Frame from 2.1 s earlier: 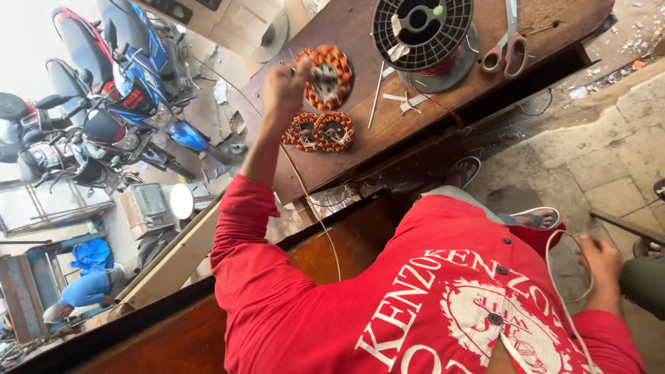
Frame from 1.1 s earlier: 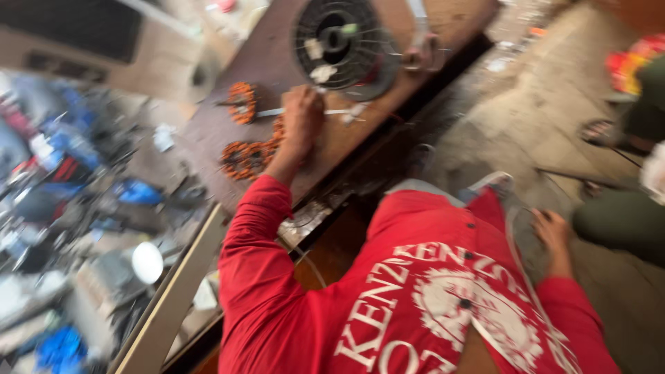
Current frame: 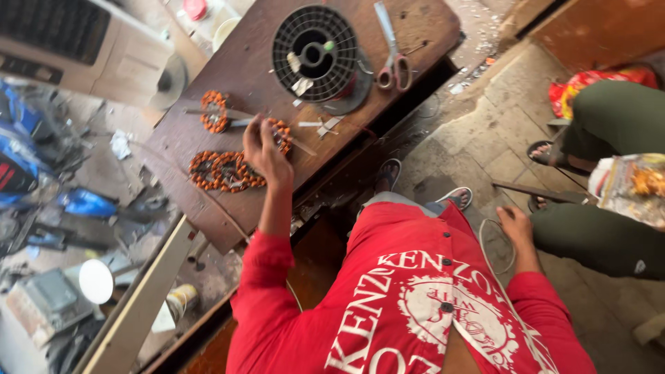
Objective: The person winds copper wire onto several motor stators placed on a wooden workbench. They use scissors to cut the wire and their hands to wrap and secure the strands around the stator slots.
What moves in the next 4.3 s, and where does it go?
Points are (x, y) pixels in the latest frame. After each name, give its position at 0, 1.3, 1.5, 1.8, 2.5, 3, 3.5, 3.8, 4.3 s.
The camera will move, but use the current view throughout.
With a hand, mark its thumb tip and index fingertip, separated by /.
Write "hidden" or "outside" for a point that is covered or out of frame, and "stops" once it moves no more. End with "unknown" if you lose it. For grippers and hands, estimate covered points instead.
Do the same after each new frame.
wooden drawer: (416, 104) (449, 94) stops
length of red wire: (359, 128) (359, 128) (359, 128) (359, 128) (359, 128) (354, 101) (360, 137) (383, 149) (369, 127)
left hand: (268, 123)/(263, 116) (435, 123)/(431, 125) (422, 112)/(415, 115) (439, 105)/(433, 91) (378, 126)/(367, 116) (371, 102)/(378, 103) (278, 122)/(288, 131) (316, 144)/(323, 157) (389, 146)/(395, 154)
right hand: (493, 201)/(501, 200) (510, 199)/(517, 202) (520, 196)/(525, 196) (506, 215)/(510, 218) (492, 194)/(500, 194) (403, 142)/(412, 114) (414, 111)/(413, 112) (435, 103)/(437, 105) (423, 138)/(423, 129)

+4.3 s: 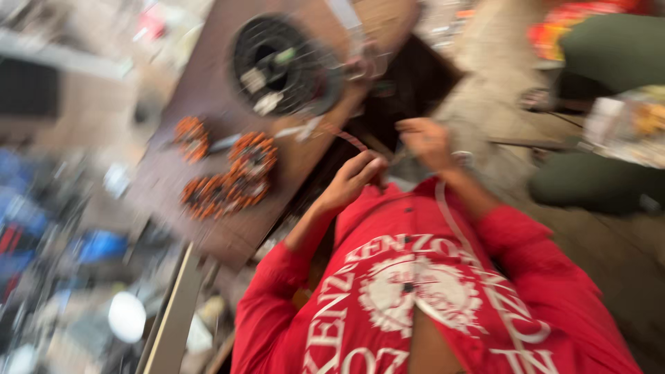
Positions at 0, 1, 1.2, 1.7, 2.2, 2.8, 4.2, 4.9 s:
black spool of red wire: (285, 69) (285, 69) (285, 69) (285, 69) (285, 69) (285, 69) (261, 56) (273, 81)
left hand: (374, 163)/(383, 168) (239, 21)/(229, 37) outside (330, 33)/(320, 33) (360, 37)/(343, 35) (343, 27)/(336, 19) (243, 87)/(237, 64) (238, 86)/(249, 88)
right hand: (407, 136)/(404, 127) (334, 58)/(327, 32) (339, 49)/(331, 33) (362, 51)/(378, 16) (331, 45)/(338, 29) outside (592, 78)/(574, 81) (506, 117)/(493, 112)

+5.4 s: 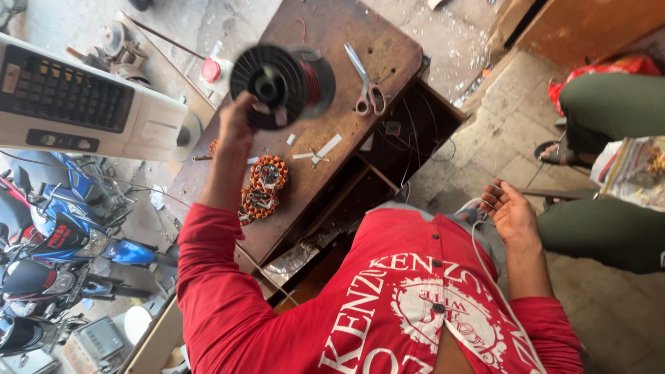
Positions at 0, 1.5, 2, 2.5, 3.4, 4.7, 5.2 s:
black spool of red wire: (281, 86) (329, 5) stops
white insulation strip: (327, 148) (327, 148) (327, 148) (328, 137) (401, 132) (393, 123) (393, 123)
white insulation strip: hidden (245, 147) (245, 147) (245, 147) (245, 147) (257, 153) (264, 155)
left hand: (253, 97)/(254, 95) (314, 39)/(306, 45) (414, 150)/(404, 149) (325, 145)/(316, 137) (400, 146)/(391, 129) (254, 155)/(253, 152) (257, 158)/(254, 156)
right hand: (504, 185)/(496, 182) (502, 221)/(496, 218) (496, 206)/(491, 205) (498, 201)/(493, 200) (494, 199)/(490, 199) (483, 186)/(480, 187) (482, 182)/(480, 183)

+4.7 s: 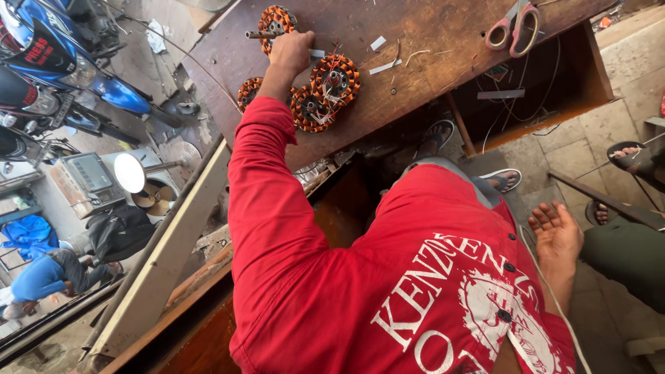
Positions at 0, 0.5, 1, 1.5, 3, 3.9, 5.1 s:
scissors with reddish handles: (515, 21) (515, 21) (515, 21) (515, 21) (535, 25) (329, 127) (329, 127)
wooden drawer: (530, 93) (530, 93) (530, 93) (539, 77) (535, 97) hidden hidden
copper-wound stator: (336, 80) (336, 80) (336, 80) (336, 80) (336, 80) (336, 80) (323, 128)
white insulation strip: (316, 53) (321, 59) (440, 86) (506, 83) hidden hidden hidden
left hand: (311, 54)/(311, 50) (311, 60)/(309, 56) (435, 64)/(433, 57) (522, 132)/(548, 109) (387, 212)/(382, 210) (424, 220)/(420, 219) (374, 249)/(375, 248)
right hand: (565, 206)/(557, 203) (566, 202)/(560, 200) (561, 200)/(554, 198) (565, 215)/(560, 212) (505, 58)/(543, 28) (487, 204)/(481, 185) (306, 142)/(307, 133)

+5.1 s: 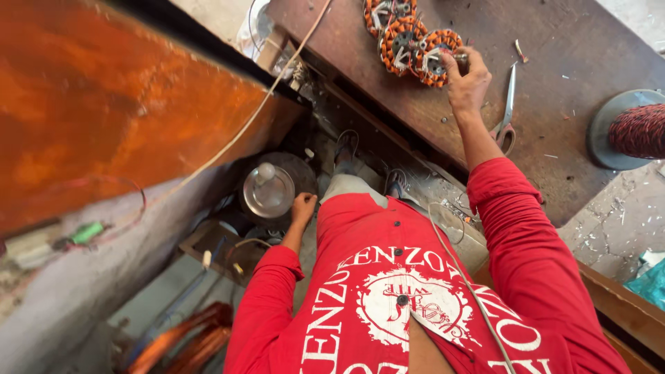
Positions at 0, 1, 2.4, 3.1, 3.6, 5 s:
copper-wound stator: (437, 57) outside stops
copper-wound stator: (389, 14) (393, 21) outside stops
copper-wound stator: outside outside outside (453, 22) (471, 62) (486, 26)
left hand: (319, 188)/(314, 188) (311, 27)/(309, 19) outside outside (432, 56)/(434, 47) (424, 49)/(431, 39)
right hand: (451, 53)/(459, 48) (394, 20)/(400, 22) (373, 75)/(378, 71) (437, 91)/(437, 88) (439, 78)/(450, 58) (447, 47)/(457, 32)

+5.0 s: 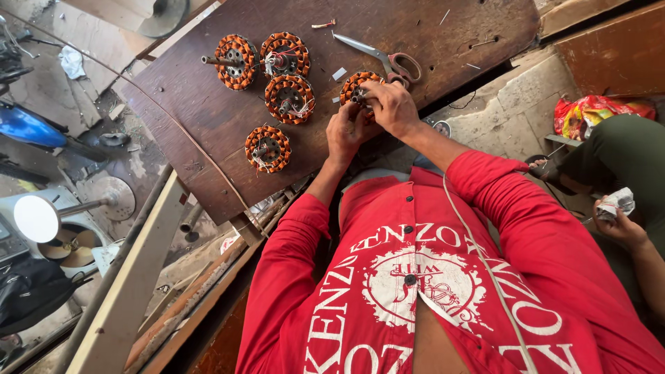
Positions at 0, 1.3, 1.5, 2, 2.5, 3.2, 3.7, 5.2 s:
left hand: (361, 114)/(356, 106) (351, 115)/(348, 102) (361, 115)/(359, 99) (365, 117)/(362, 103) (360, 121)/(353, 98) (353, 122)/(352, 114) (363, 145)/(364, 148) (386, 121)/(390, 113)
right hand: (370, 100)/(363, 86) (372, 104)/(373, 91) (373, 105)/(374, 97) (375, 106)/(376, 98) (369, 106)/(364, 107) (364, 111)/(364, 100) (362, 120)/(371, 104) (397, 116)/(398, 109)

